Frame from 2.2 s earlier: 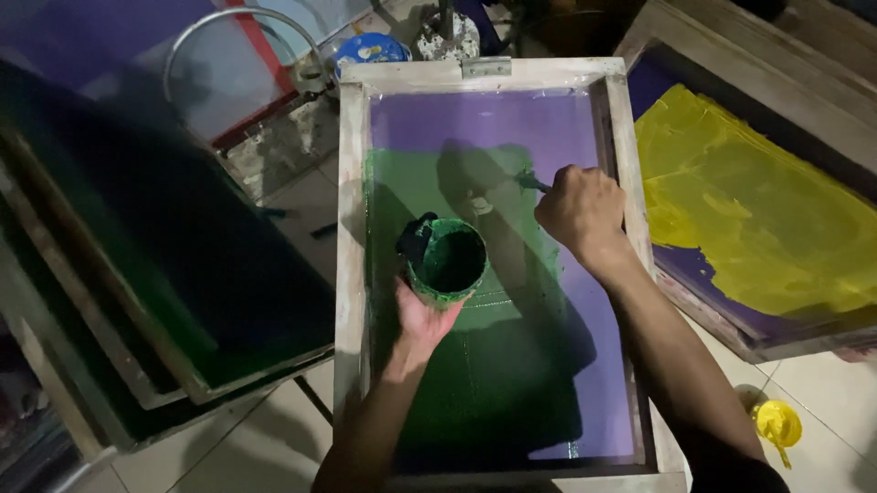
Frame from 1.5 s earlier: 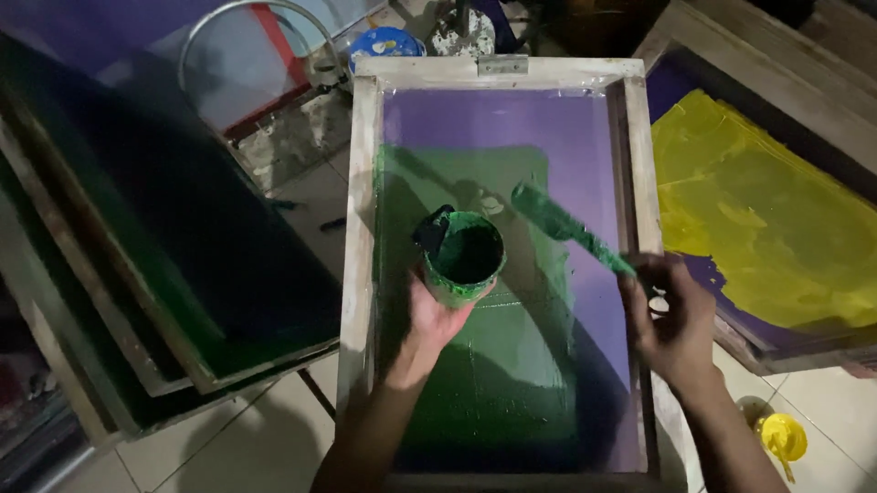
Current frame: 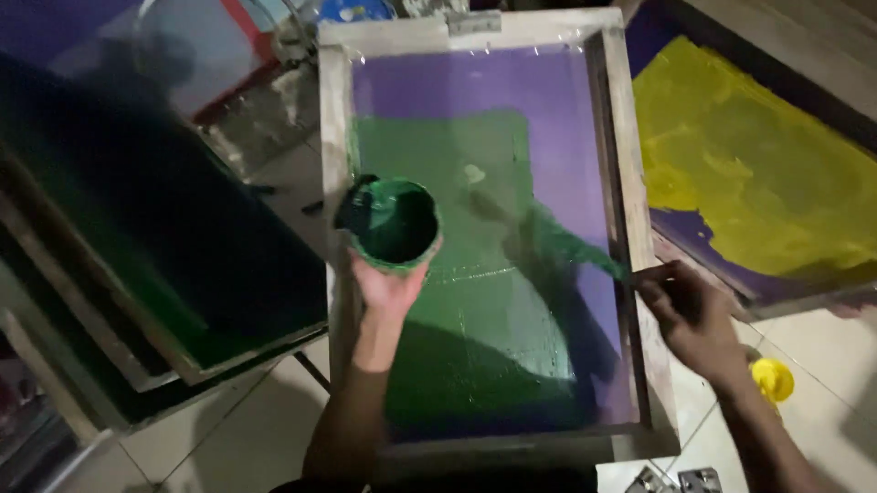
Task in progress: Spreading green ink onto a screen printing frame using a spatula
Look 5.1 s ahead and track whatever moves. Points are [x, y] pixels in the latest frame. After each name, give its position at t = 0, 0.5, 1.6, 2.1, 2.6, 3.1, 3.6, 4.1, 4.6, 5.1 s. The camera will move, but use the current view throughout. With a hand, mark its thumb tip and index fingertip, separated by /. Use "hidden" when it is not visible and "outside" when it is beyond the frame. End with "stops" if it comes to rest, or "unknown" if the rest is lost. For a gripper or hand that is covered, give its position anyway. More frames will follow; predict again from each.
green ink cup: [395, 226] [392, 224] [417, 231] [416, 228] [421, 231] [435, 232] [435, 230] [451, 234] [460, 243] [476, 259]
green ink-covered spatula: [592, 255] [605, 328] [587, 260] [569, 269] [541, 212] [531, 163] [570, 134] [545, 242] [613, 230] [542, 241]
left hand: [357, 243]/[395, 203] [358, 235]/[389, 200] [374, 226]/[404, 209] [374, 221]/[407, 207] [378, 227]/[408, 207] [384, 228]/[412, 201] [385, 235]/[415, 204] [394, 233]/[435, 207] [394, 237]/[441, 217] [422, 231]/[456, 224]
right hand: [640, 290]/[637, 289] [631, 362]/[638, 348] [601, 294]/[612, 281] [614, 302]/[617, 315] [564, 227]/[567, 238] [554, 175]/[552, 182] [596, 166]/[597, 159] [609, 274]/[597, 265] [703, 266]/[690, 244] [645, 282]/[623, 265]

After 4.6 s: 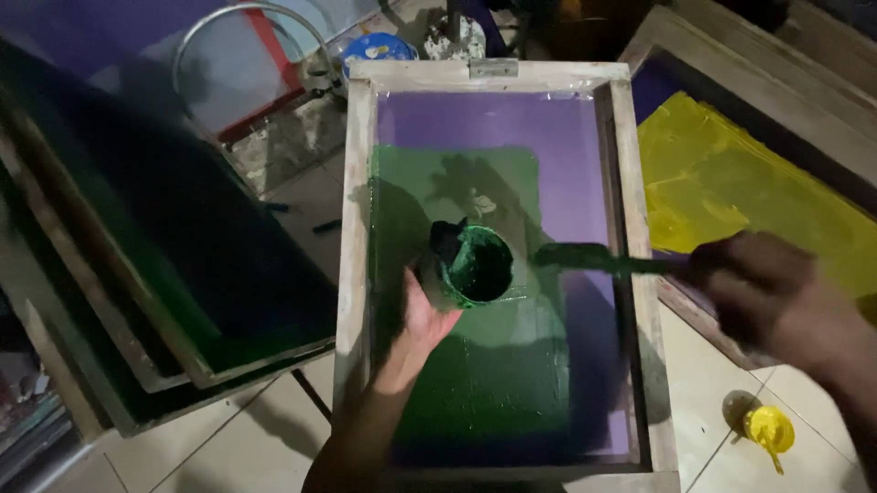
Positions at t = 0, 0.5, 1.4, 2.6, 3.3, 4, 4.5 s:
green ink cup: [467, 268] [483, 284] [472, 272] [462, 269] [448, 256] [454, 257] [446, 256]
green ink-covered spatula: [617, 263] [547, 270] [532, 293] [535, 278] [555, 251] [513, 246] [489, 271]
left hand: [404, 258]/[450, 243] [433, 254]/[465, 250] [422, 258]/[460, 245] [417, 255]/[455, 241] [426, 255]/[461, 245] [451, 255]/[485, 256] [438, 263]/[468, 253]
right hand: [702, 302]/[690, 280] [646, 315]/[626, 298] [615, 325]/[583, 324] [583, 294]/[588, 292] [589, 303]/[593, 292] [529, 290]/[532, 293] [502, 320]/[503, 322]

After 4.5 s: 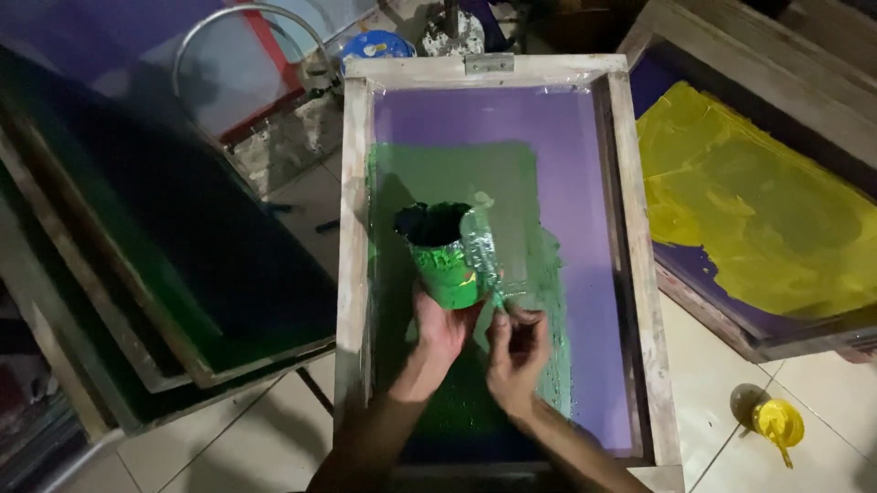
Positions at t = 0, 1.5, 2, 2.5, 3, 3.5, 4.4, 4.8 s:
green ink cup: [445, 255] [464, 263] [457, 262] [462, 267] [430, 258] [394, 251] [392, 270] [402, 270]
green ink-covered spatula: [486, 270] [522, 282] [597, 277] [528, 275] [617, 332] [628, 401] [555, 389] [527, 397]
left hand: [437, 261]/[468, 251] [405, 262]/[441, 240] [411, 260]/[450, 237] [405, 262]/[436, 237] [378, 269]/[411, 242] [365, 259]/[406, 235] [356, 280]/[405, 248] [365, 279]/[415, 247]
right hand: [500, 318]/[502, 320] [590, 318]/[576, 317] [673, 307]/[659, 294] [569, 305]/[568, 304] [658, 363]/[663, 366] [672, 435]/[662, 408] [601, 415]/[597, 402] [584, 436]/[597, 437]

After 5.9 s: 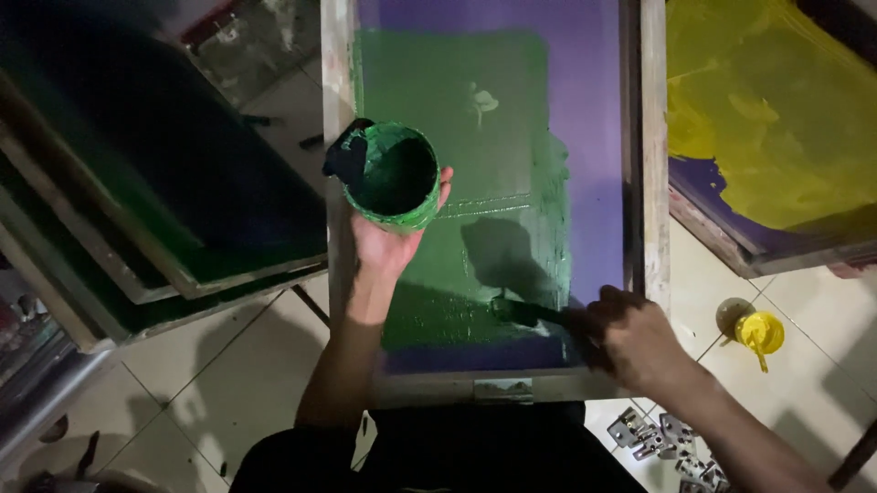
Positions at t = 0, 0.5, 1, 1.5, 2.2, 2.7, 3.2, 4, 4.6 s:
green ink cup: [392, 175] [395, 174] [394, 176] [396, 177] [395, 180] [411, 218] [420, 249] [420, 218] [396, 183]
green ink-covered spatula: [544, 315] [497, 321] [594, 327] [549, 323] [553, 328] [568, 342] [548, 350] [547, 341] [497, 355]
left hand: [357, 181]/[411, 149] [359, 178]/[414, 150] [362, 178]/[415, 153] [362, 180]/[415, 152] [365, 181]/[418, 157] [373, 215]/[423, 187] [387, 237]/[437, 210] [377, 215]/[424, 186] [362, 185]/[408, 158]
right hand: [594, 348]/[601, 348] [548, 349]/[522, 324] [635, 349]/[615, 327] [586, 347]/[572, 325] [600, 354]/[580, 327] [611, 368]/[597, 348] [580, 374]/[566, 354] [592, 365]/[597, 371] [563, 385]/[559, 388]

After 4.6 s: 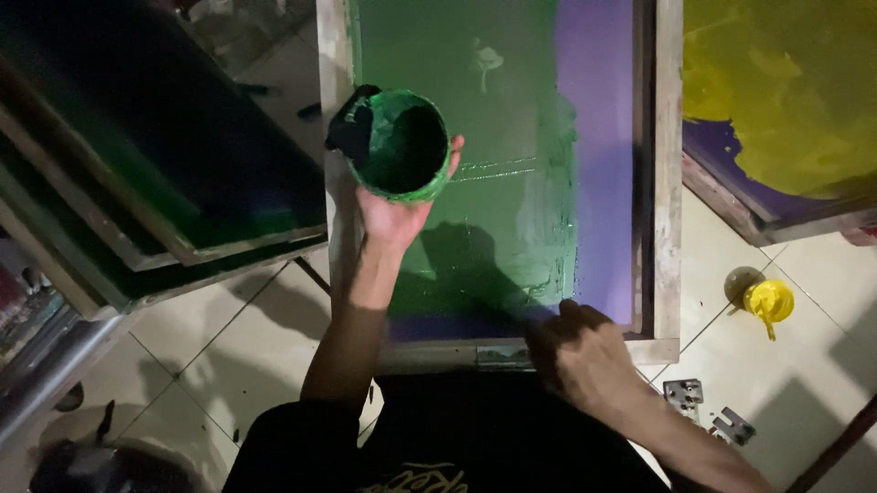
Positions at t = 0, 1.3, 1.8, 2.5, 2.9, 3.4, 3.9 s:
green ink cup: [399, 145] [472, 184] [473, 186] [452, 178] [399, 174] [400, 173] [409, 174]
green ink-covered spatula: [504, 323] [558, 199] [609, 200] [551, 195] [617, 223] [589, 216] [579, 91]
left hand: [364, 147]/[410, 119] [395, 178]/[435, 140] [389, 180]/[429, 139] [384, 179]/[421, 137] [355, 177]/[395, 137] [361, 175]/[400, 141] [365, 169]/[402, 135]
right hand: [571, 351]/[566, 355] [655, 245]/[614, 230] [751, 211]/[672, 206] [601, 208]/[597, 224] [649, 267]/[646, 247] [612, 253]/[617, 234] [595, 141]/[609, 123]

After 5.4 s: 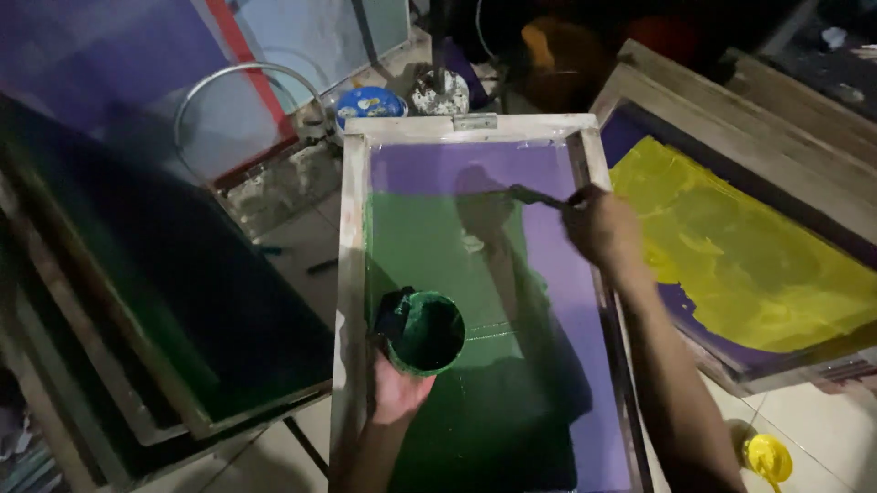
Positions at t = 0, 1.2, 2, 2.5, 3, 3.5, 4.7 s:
green ink cup: [423, 333] [405, 326] [401, 327] [401, 328] [402, 328] [402, 327] [390, 326]
green ink-covered spatula: [547, 200] [508, 216] [453, 221] [513, 220] [532, 225] [509, 219] [434, 218]
left hand: [385, 329]/[411, 304] [382, 321]/[401, 298] [379, 321]/[409, 299] [376, 324]/[409, 302] [373, 325]/[408, 302] [369, 325]/[407, 301] [347, 332]/[390, 300]
right hand: [564, 214]/[566, 209] [527, 231]/[507, 241] [463, 251]/[462, 245] [515, 250]/[523, 240] [526, 269]/[536, 251] [514, 252]/[520, 242] [431, 269]/[447, 242]

